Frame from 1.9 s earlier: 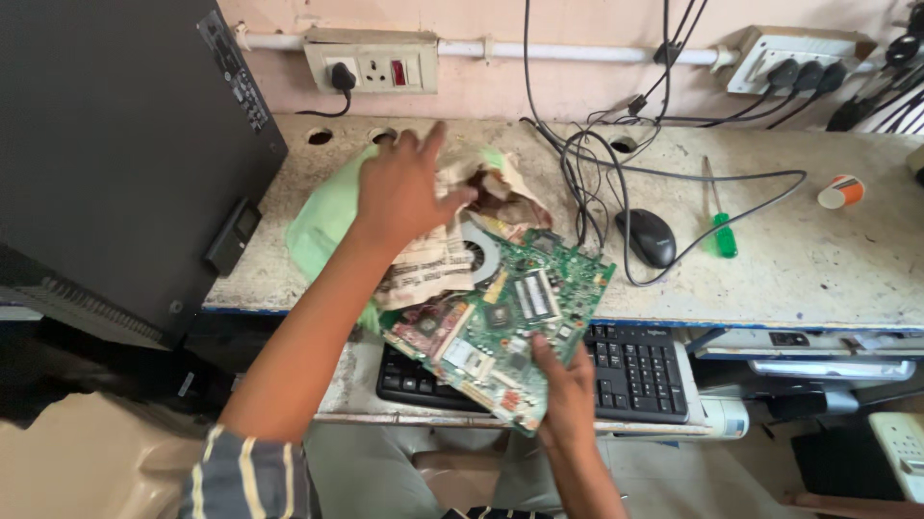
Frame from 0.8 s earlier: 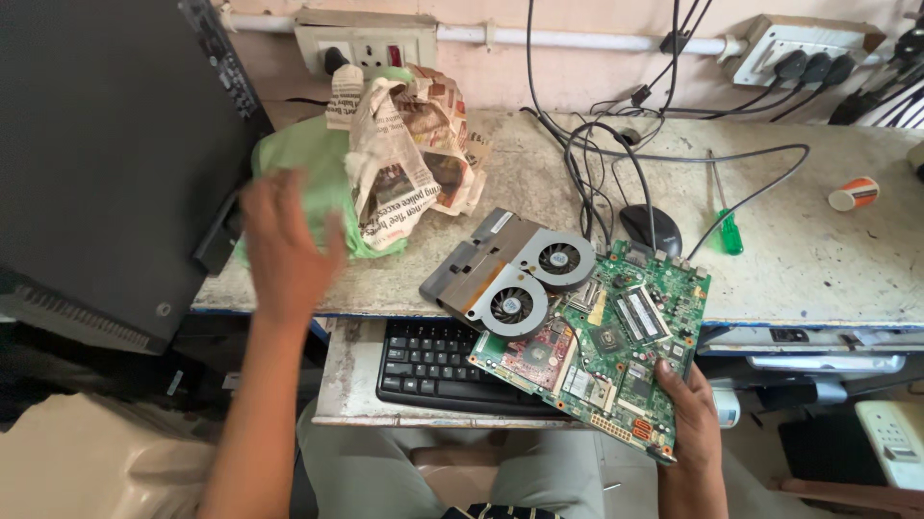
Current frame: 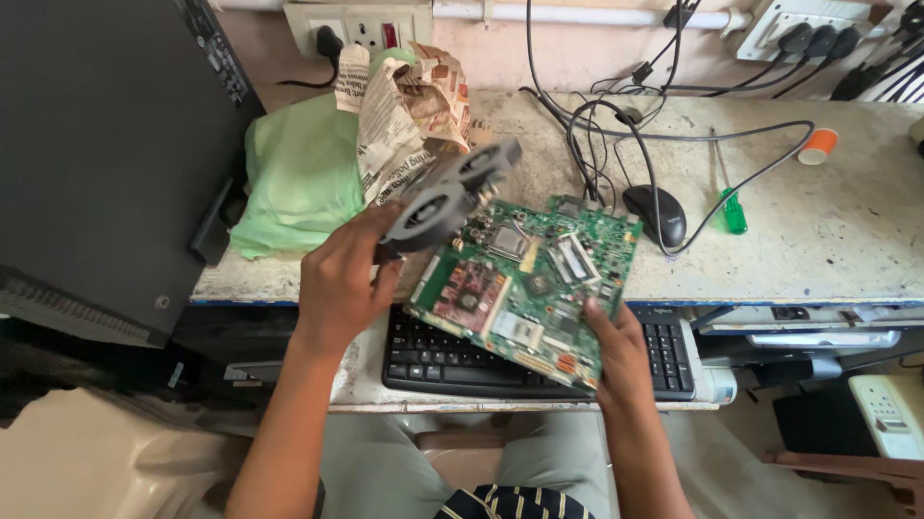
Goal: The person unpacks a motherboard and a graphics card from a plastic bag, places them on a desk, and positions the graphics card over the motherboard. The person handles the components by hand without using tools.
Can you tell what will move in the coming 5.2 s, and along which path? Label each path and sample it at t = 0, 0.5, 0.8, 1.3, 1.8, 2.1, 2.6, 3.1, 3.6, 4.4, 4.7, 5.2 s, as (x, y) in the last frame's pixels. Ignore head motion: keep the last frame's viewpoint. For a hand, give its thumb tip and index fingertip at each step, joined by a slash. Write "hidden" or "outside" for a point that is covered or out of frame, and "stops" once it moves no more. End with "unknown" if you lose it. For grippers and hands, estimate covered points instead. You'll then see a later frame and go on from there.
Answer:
green motherboard: (523, 288) (476, 311) stops
dual-fan heatsink cooler: (440, 202) (499, 218) (658, 259) (749, 268) (780, 310) stops
green plastic bag with newspaper wrapping: (354, 156) (354, 156) (354, 156) (376, 156) (333, 142) (315, 161) (274, 162) (369, 198) (444, 214) (432, 216) (435, 226) (438, 231)
left hand: (395, 257)/(391, 210) (453, 273)/(445, 231) (590, 325)/(622, 313) (382, 226)/(387, 186) (259, 210)/(258, 189) (215, 213)/(212, 199) (183, 209)/(177, 199) (315, 214)/(264, 182) (349, 226)/(324, 179) (330, 216)/(316, 182) (347, 213)/(322, 192) (353, 231)/(308, 210)
right hand: (592, 303)/(581, 289) (630, 324)/(628, 304) (726, 324)/(723, 300) (799, 336)/(807, 321) (805, 319)/(818, 320) (500, 286)/(487, 279) (302, 226)/(257, 183) (394, 234)/(347, 202) (464, 228)/(440, 189) (537, 229)/(518, 169) (542, 208)/(527, 136) (543, 206)/(519, 132)

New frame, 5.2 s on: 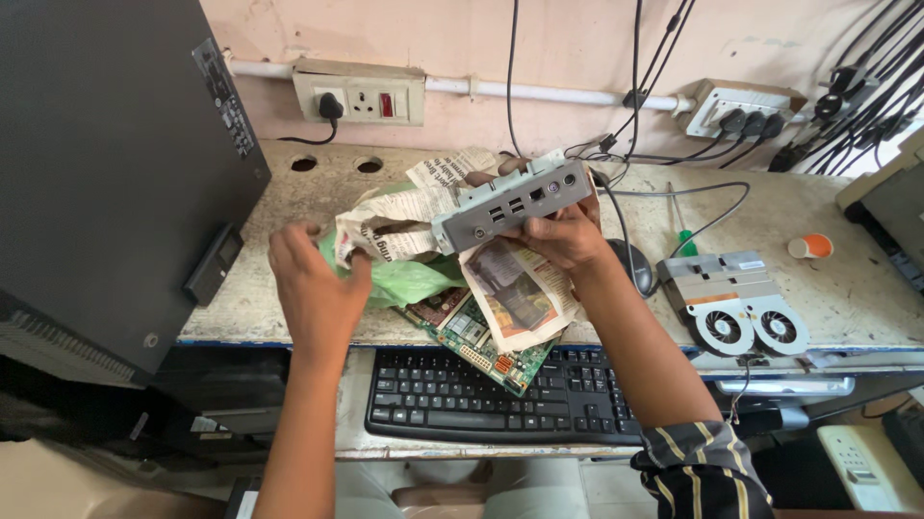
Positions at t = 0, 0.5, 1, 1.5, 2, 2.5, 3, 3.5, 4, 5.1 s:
green motherboard: (484, 324) (484, 324) (484, 324) (484, 324) (484, 324) (484, 324) (484, 324) (482, 275) (451, 253) (441, 226)
green plastic bag with newspaper wrapping: (440, 248) (446, 228) (462, 200) (423, 200) (437, 191) (700, 120) (836, 219) (787, 201) stops
gray metal port panel: (513, 205) (494, 208) hidden hidden hidden hidden hidden hidden hidden hidden
cable with blue VGA connector: hidden hidden hidden hidden hidden hidden hidden hidden (561, 303) (627, 265)
left hand: (355, 255)/(316, 234) (377, 234)/(355, 211) (394, 163)/(385, 140) (326, 146)/(315, 136) (405, 156)/(402, 137) (492, 240)/(487, 185) (424, 337)/(411, 334) (510, 366)/(481, 331) (404, 310)/(396, 283) (399, 307)/(377, 268)
right hand: (528, 228)/(505, 168) (485, 244)/(477, 193) (389, 212)/(373, 190) (488, 257)/(461, 219) (393, 188)/(391, 176) (596, 130)/(610, 93) (823, 167)/(838, 144) (578, 276)/(594, 237) (553, 311)/(577, 272) (528, 237)/(516, 216)

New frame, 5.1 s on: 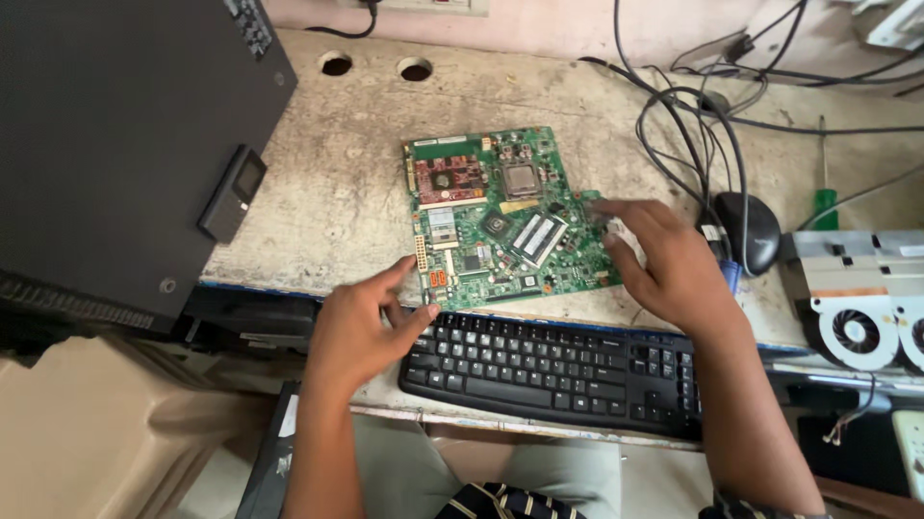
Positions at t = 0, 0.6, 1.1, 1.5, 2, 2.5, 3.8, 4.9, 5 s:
green motherboard: (498, 219) (518, 207) stops
left hand: (434, 313)/(412, 256) (419, 159)/(414, 148) (424, 173)/(425, 159) (407, 187)/(418, 166) (400, 184)/(421, 164) stops
right hand: (616, 244)/(603, 212) (644, 238)/(627, 197) (674, 262)/(642, 225) (657, 252)/(640, 217) (647, 248)/(636, 212) (654, 248)/(638, 215) (652, 251)/(637, 223) (675, 251)/(644, 217) (675, 251)/(643, 217)

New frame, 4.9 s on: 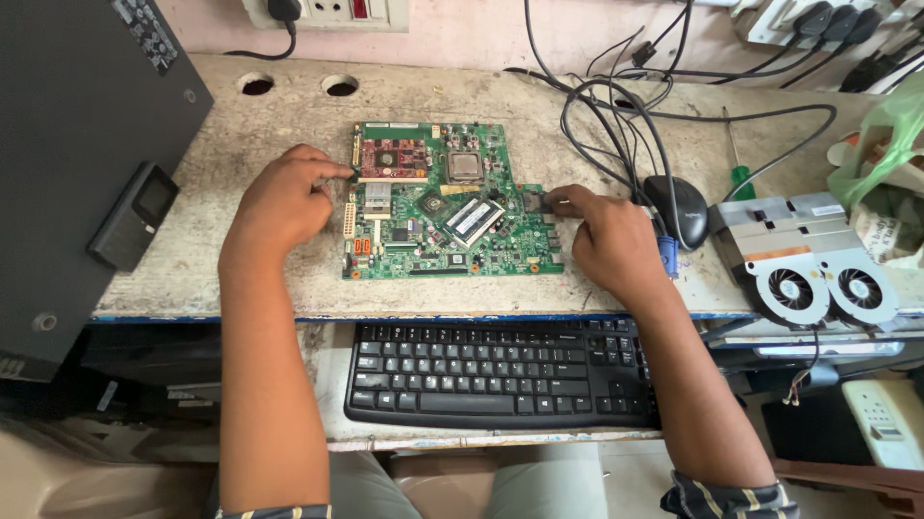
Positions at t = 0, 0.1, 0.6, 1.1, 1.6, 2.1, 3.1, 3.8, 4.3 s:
green motherboard: (440, 200) (440, 200) (440, 200) (440, 200) (444, 197) (447, 194) (445, 195) (448, 167) (442, 162)
left hand: (317, 196)/(348, 175) (317, 195)/(348, 174) (319, 195)/(351, 175) (343, 181)/(347, 178) (348, 158)/(338, 139) (349, 140)/(354, 134) (366, 128)/(346, 125) (334, 109)/(344, 80) (318, 114)/(323, 72)
right hand: (587, 225)/(555, 197) (587, 225)/(554, 198) (579, 223)/(553, 201) (536, 246)/(550, 191) (536, 266)/(543, 180) (537, 267)/(539, 185) (539, 266)/(540, 186) (538, 273)/(568, 152) (583, 182)/(562, 168)

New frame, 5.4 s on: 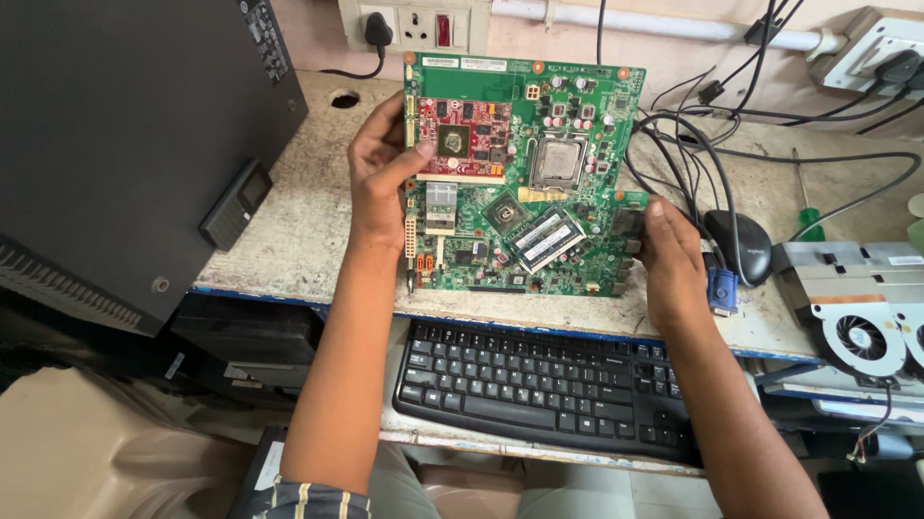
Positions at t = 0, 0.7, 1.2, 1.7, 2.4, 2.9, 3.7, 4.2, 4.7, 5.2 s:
left hand: (429, 149)/(424, 92) (406, 170)/(419, 87) (401, 171)/(411, 87) (396, 165)/(411, 88) stops
right hand: (657, 205)/(625, 206) (656, 205)/(628, 210) (653, 209)/(645, 197) (648, 207)/(638, 194) stops

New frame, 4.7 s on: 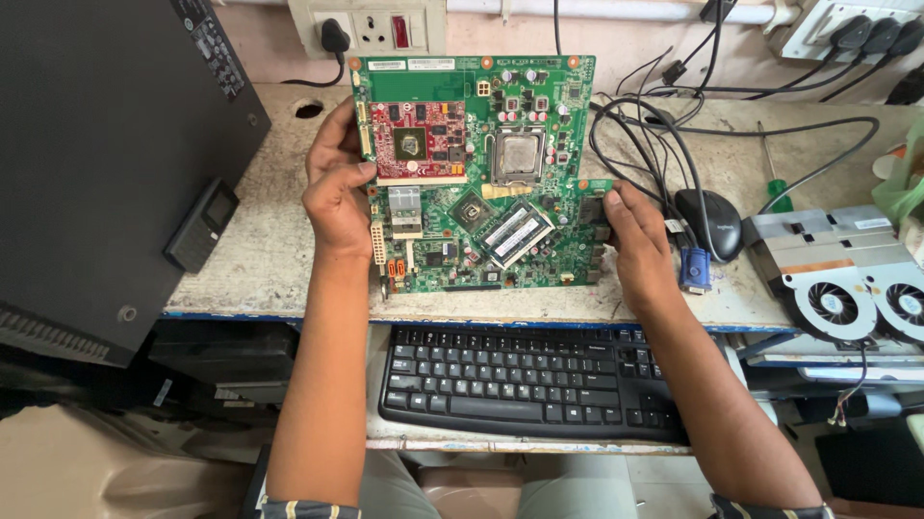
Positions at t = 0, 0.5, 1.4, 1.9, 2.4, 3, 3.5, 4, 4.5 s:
left hand: (361, 172)/(367, 94) (364, 171)/(370, 93) (371, 171)/(378, 90) (373, 172)/(382, 94) (390, 159)/(387, 101) (363, 131)/(389, 107) (320, 112)/(395, 102) stops
right hand: (618, 199)/(611, 187) (619, 199)/(610, 185) (670, 173)/(586, 197) (669, 175)/(585, 201) (660, 180)/(588, 211) (655, 183)/(592, 218) stops

